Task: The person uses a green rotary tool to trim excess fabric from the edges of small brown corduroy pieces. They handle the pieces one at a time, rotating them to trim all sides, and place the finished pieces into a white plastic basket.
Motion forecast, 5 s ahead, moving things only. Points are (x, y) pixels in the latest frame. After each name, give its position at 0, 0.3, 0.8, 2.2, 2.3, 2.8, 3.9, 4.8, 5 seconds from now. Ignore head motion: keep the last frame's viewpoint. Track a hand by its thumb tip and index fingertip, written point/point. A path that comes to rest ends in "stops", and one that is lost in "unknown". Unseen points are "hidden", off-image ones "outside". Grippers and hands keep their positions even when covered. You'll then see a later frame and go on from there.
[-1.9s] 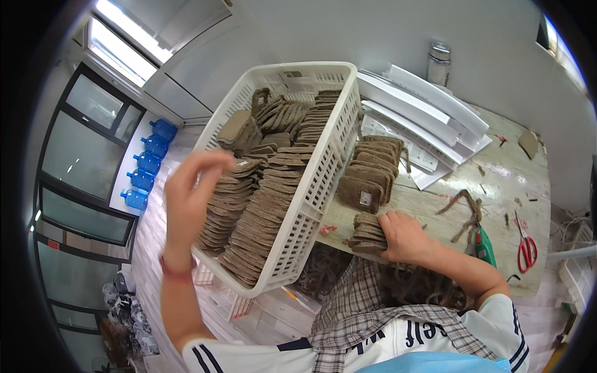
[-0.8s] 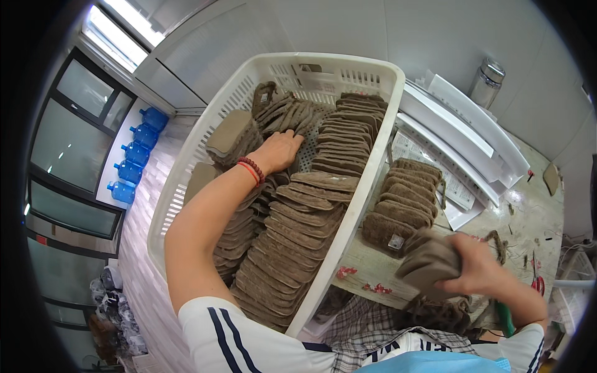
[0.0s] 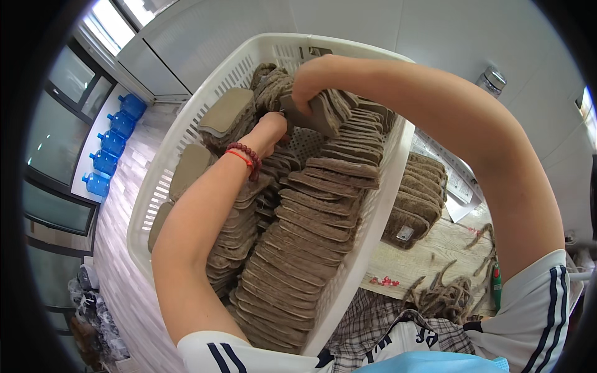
stack of brown fabric pieces: (319, 107) (307, 130) (299, 133) (300, 125) stops
stack of brown fabric pieces: (410, 216) (410, 216) (410, 216) (410, 216) (410, 216) (395, 231) (401, 231) (420, 220) (425, 221)
left hand: (278, 128)/(282, 121) (273, 120)/(275, 121) (272, 113)/(272, 112) (282, 115)/(267, 112) (282, 115)/(267, 112) (281, 115)/(271, 115) (282, 116)/(268, 112) stops
right hand: (313, 118)/(309, 102) (298, 124)/(295, 109) (294, 144)/(300, 127) (409, 212)/(429, 158) (411, 209)/(431, 156) (394, 238)/(407, 181) (414, 232)/(390, 219) (427, 233)/(410, 235) (435, 227)/(427, 225)

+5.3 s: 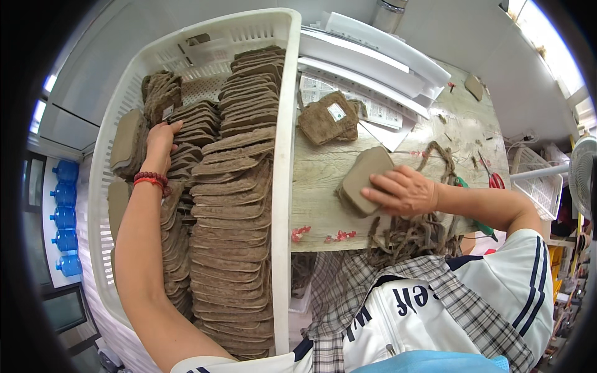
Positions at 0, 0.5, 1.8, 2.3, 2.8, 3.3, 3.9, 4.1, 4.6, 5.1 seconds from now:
stack of brown fabric pieces: (367, 182) (366, 190) (193, 84) (200, 97) (196, 90) (199, 92) (211, 89) (206, 91) (208, 91) (211, 91)
small stack of brown fabric pieces: (328, 118) (328, 118) (328, 118) (328, 118) (328, 118) (328, 118) (328, 118) (327, 121) (336, 134) (341, 129)
left hand: (180, 119)/(169, 122) (179, 119)/(168, 122) (184, 124)/(169, 127) (185, 121)/(172, 124) (185, 123)/(174, 128) (192, 81)/(202, 62) (199, 91)/(212, 78) stops
right hand: (388, 209)/(367, 188) (385, 200)/(350, 164) (196, 82)/(190, 72) (210, 104)/(194, 84) (217, 99)/(212, 73) (219, 99)/(214, 81) (338, 92)/(326, 67) (341, 127)/(329, 97) (339, 129)/(355, 120) (346, 167)/(348, 150)

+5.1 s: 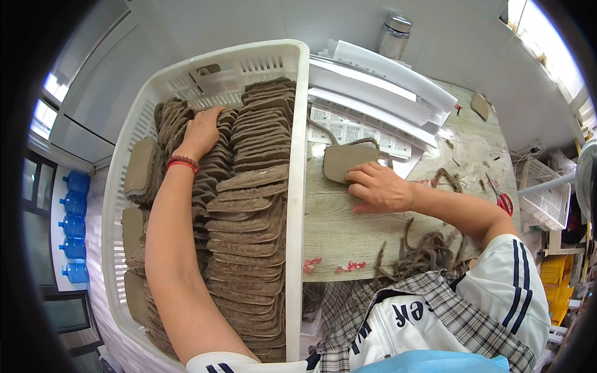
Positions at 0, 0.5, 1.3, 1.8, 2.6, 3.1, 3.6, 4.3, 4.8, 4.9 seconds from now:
small stack of brown fabric pieces: (350, 163) (349, 175) (357, 170) (247, 33) (211, 106) (213, 100) (216, 106) stops
stack of rough-edged brown fabric pieces: (173, 121) (173, 121) (173, 121) (173, 121) (173, 121) (164, 118) (177, 115) (181, 119) (171, 141) (170, 133)
left hand: (209, 125)/(221, 108) (209, 126)/(220, 108) (211, 124)/(221, 109) (214, 123)/(223, 108) (211, 127)/(221, 107) (188, 112)/(191, 93) (184, 140)/(161, 107) (178, 132)/(169, 111) (164, 113)/(159, 121) (153, 115)/(153, 126)
right hand: (355, 199)/(356, 183) (356, 183)/(365, 154) (372, 180)/(370, 157) (259, 38)/(263, 22) (223, 107)/(223, 97) (225, 95)/(220, 94) (226, 96)/(226, 77) (199, 126)/(166, 102) (186, 132)/(173, 117) (183, 127)/(173, 110)

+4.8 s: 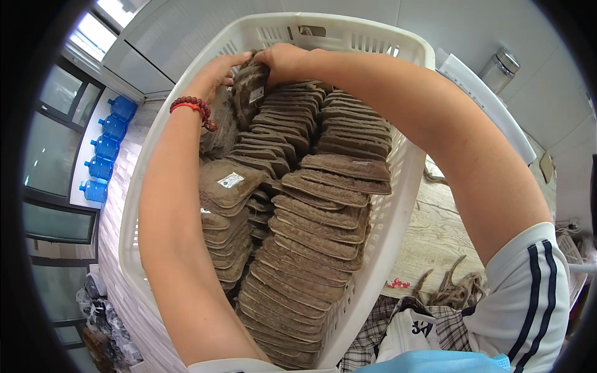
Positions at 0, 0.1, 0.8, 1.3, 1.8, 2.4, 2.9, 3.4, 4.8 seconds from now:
stack of rough-edged brown fabric pieces: (249, 89) (250, 80) outside outside (505, 59) (442, 211) stops
brown corduroy piece: hidden hidden (260, 80) (273, 62) (247, 38) (494, 211) (457, 257) (457, 249) (505, 267)
brown corduroy piece: hidden hidden hidden hidden hidden hidden (533, 337) (512, 360) (512, 360)
green rotary tool: (507, 280) (507, 280) (507, 280) (507, 280) (507, 280) (507, 280) (505, 273) (508, 272) (501, 335)
left hand: (252, 56)/(240, 64) (236, 56)/(231, 67) (242, 77)/(228, 61) (276, 72)/(258, 64) (240, 49)/(232, 47) (468, 205)/(494, 178) (465, 267)/(480, 246) (445, 255)/(446, 235) (499, 280)/(497, 259)
right hand: (270, 84)/(258, 65) (268, 78)/(261, 57) outside outside (522, 82)/(511, 62) (470, 206)/(460, 200) (495, 275)/(511, 264) (500, 278)/(506, 272) (488, 342)/(491, 328)

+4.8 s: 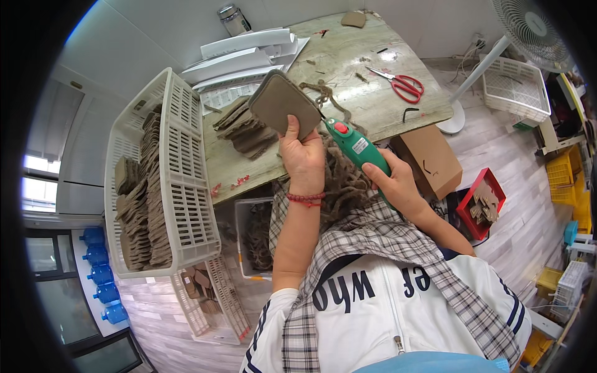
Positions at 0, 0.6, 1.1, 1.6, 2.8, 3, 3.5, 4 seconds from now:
brown corduroy piece: (285, 105) (301, 114) (316, 126) (305, 144) (298, 184) (289, 185) (295, 189) (308, 197)
green rotary tool: (359, 149) (364, 145) (367, 135) (373, 152) (363, 174) (364, 181) (361, 185) (352, 186)
left hand: (288, 116)/(279, 108) (307, 126)/(297, 115) (323, 139)/(311, 126) (302, 156)/(297, 139) (292, 182)/(285, 170) (280, 177)/(276, 170) (287, 179)/(284, 173) (302, 188)/(301, 179)
right hand: (364, 168)/(365, 158) (367, 163)/(369, 155) (372, 153)/(372, 148) (382, 168)/(381, 158) (376, 189)/(374, 181) (376, 194)/(375, 186) (373, 199)/(374, 188) (366, 201)/(365, 185)

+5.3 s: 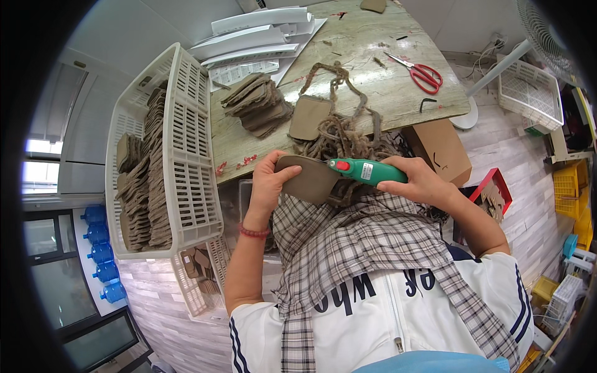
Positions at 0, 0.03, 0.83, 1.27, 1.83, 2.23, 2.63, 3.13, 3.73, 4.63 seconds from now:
brown corduroy piece: (308, 179) (308, 179) (281, 153) (296, 160) (241, 153) (246, 151) stops
brown corduroy piece: (310, 117) (310, 117) (310, 117) (310, 117) (310, 117) (316, 108) (311, 73) (323, 70) (347, 81) (353, 114)
green rotary tool: (368, 172) (367, 172) (360, 157) (358, 155) (386, 149) (388, 148) (385, 133) (392, 135) (397, 132) (408, 136)
left hand: (299, 167)/(294, 159) (300, 167)/(295, 159) (279, 163)/(266, 155) (285, 168)/(272, 159) (279, 139)/(263, 128) (311, 120)/(300, 118) (299, 91)/(293, 80) (316, 89)/(305, 78) (339, 101)/(329, 87) (337, 131)/(330, 114)
right hand: (381, 188)/(382, 168) (380, 188)/(381, 168) (371, 176)/(374, 163) (371, 173)/(374, 160) (392, 167)/(396, 158) (392, 165)/(397, 155) (391, 154)/(393, 144) (395, 156)/(399, 146) (399, 152)/(403, 143) (415, 157)/(414, 148)

